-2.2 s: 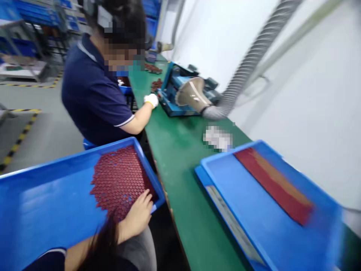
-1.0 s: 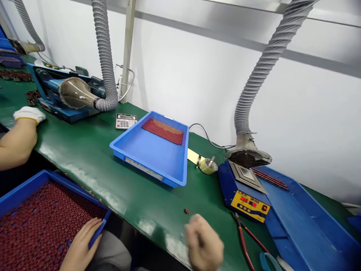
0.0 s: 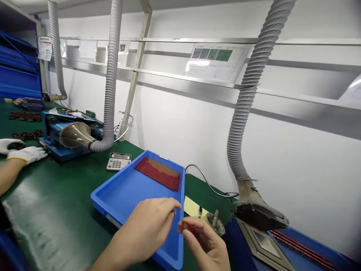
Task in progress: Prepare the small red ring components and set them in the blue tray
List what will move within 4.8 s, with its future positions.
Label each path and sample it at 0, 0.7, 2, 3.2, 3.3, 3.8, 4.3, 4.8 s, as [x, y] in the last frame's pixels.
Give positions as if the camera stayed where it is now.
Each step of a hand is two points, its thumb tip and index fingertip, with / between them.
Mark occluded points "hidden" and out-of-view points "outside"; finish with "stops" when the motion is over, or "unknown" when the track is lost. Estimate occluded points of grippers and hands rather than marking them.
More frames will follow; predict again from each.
small red wire-wound ring: [183, 226] [193, 212] [198, 215] [193, 218] [193, 217] [197, 215] [195, 212] [195, 213]
left hand: [172, 214]/[183, 214] [200, 219]/[196, 215] [205, 222]/[199, 216] [203, 229]/[196, 216] [206, 232]/[195, 216] [198, 210]/[196, 212] [196, 207]/[194, 209] [197, 207]/[194, 211]
right hand: [183, 228]/[179, 226] [196, 211]/[192, 207] [203, 214]/[194, 207] [199, 214]/[195, 219] [200, 214]/[196, 223] [203, 211]/[200, 215] [201, 210]/[199, 214] [207, 209]/[199, 213]

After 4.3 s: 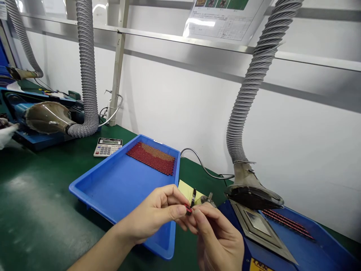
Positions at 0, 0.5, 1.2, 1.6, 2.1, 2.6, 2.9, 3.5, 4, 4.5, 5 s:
small red wire-wound ring: [189, 210] [188, 210] [189, 211] [188, 212] [189, 215] [189, 213] [189, 210] [188, 219] [187, 214] [191, 210] [185, 204]
left hand: [190, 207]/[187, 207] [192, 206]/[187, 209] [193, 211]/[189, 214] [192, 209]/[188, 213] [191, 208]/[187, 214] [193, 209]/[188, 211] [194, 212]/[199, 211] [197, 229]/[188, 222] [196, 224]/[188, 214] [196, 212]/[190, 210] [191, 204]/[184, 204]
right hand: [197, 209]/[194, 215] [205, 206]/[194, 210] [191, 206]/[187, 215] [192, 207]/[188, 217] [193, 207]/[187, 217] [195, 207]/[191, 211] [198, 210]/[195, 216] [190, 217]/[183, 213] [197, 215]/[191, 212] [195, 207]/[191, 214] [193, 200]/[194, 198]

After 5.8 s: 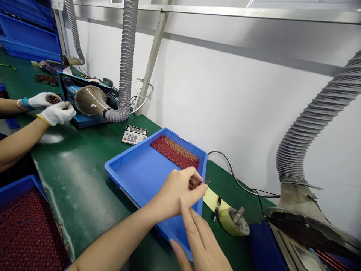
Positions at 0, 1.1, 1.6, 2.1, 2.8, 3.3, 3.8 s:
small red wire-wound ring: [201, 184] [195, 178] [180, 169] [197, 173] [205, 182] stops
left hand: [206, 187]/[202, 188] [198, 179]/[196, 181] [183, 170]/[182, 171] [199, 175]/[197, 175] [208, 183]/[206, 185] stops
right hand: [176, 236]/[181, 202] [170, 236]/[175, 202] [150, 221]/[149, 198] [167, 213]/[165, 204] [190, 209]/[179, 212] [171, 216]/[175, 194] [185, 204]/[177, 197]

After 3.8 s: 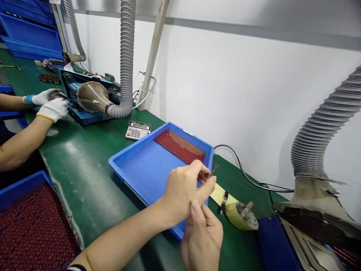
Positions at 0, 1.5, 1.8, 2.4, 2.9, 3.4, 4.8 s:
small red wire-wound ring: [209, 175] [202, 166] [202, 167] [206, 169] [206, 171] [208, 194] outside
left hand: [212, 177]/[209, 178] [205, 168]/[199, 167] [205, 168]/[201, 168] [208, 171]/[204, 171] [203, 173]/[202, 174] [212, 196]/[207, 198] outside
right hand: [189, 199]/[181, 192] [181, 200]/[177, 198] [175, 205]/[177, 194] [176, 213]/[180, 197] [168, 210]/[180, 187] [201, 243]/[239, 226] outside

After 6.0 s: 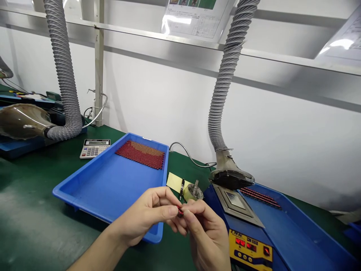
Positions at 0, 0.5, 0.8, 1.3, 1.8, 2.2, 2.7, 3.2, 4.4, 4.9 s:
left hand: [183, 208]/[180, 210] [183, 206]/[181, 211] [183, 209]/[182, 212] [185, 213]/[183, 211] [182, 213]/[179, 208] [190, 229]/[180, 214] [185, 208]/[179, 211] [184, 205]/[180, 210] [183, 209]/[185, 208] [188, 225]/[177, 224]
right hand: [186, 208]/[184, 219] [186, 208]/[183, 217] [191, 205]/[187, 213] [199, 209]/[197, 212] [182, 213]/[183, 229] [186, 213]/[180, 216] [188, 208]/[183, 219] [189, 207]/[184, 212] [186, 213]/[184, 225] [180, 215]/[173, 219]

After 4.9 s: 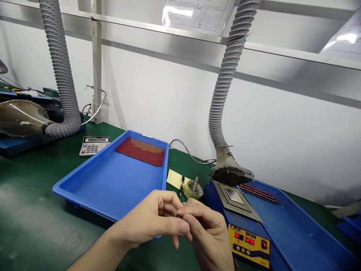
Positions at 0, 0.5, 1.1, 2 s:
small red wire-wound ring: [180, 216] [181, 212] [176, 207] [171, 212]
left hand: [192, 222]/[180, 221] [189, 215]/[185, 219] [178, 202]/[179, 212] [176, 204]/[179, 215]
right hand: [183, 212]/[176, 216] [185, 211]/[187, 218] [187, 210]/[190, 202] [197, 206]/[190, 209]

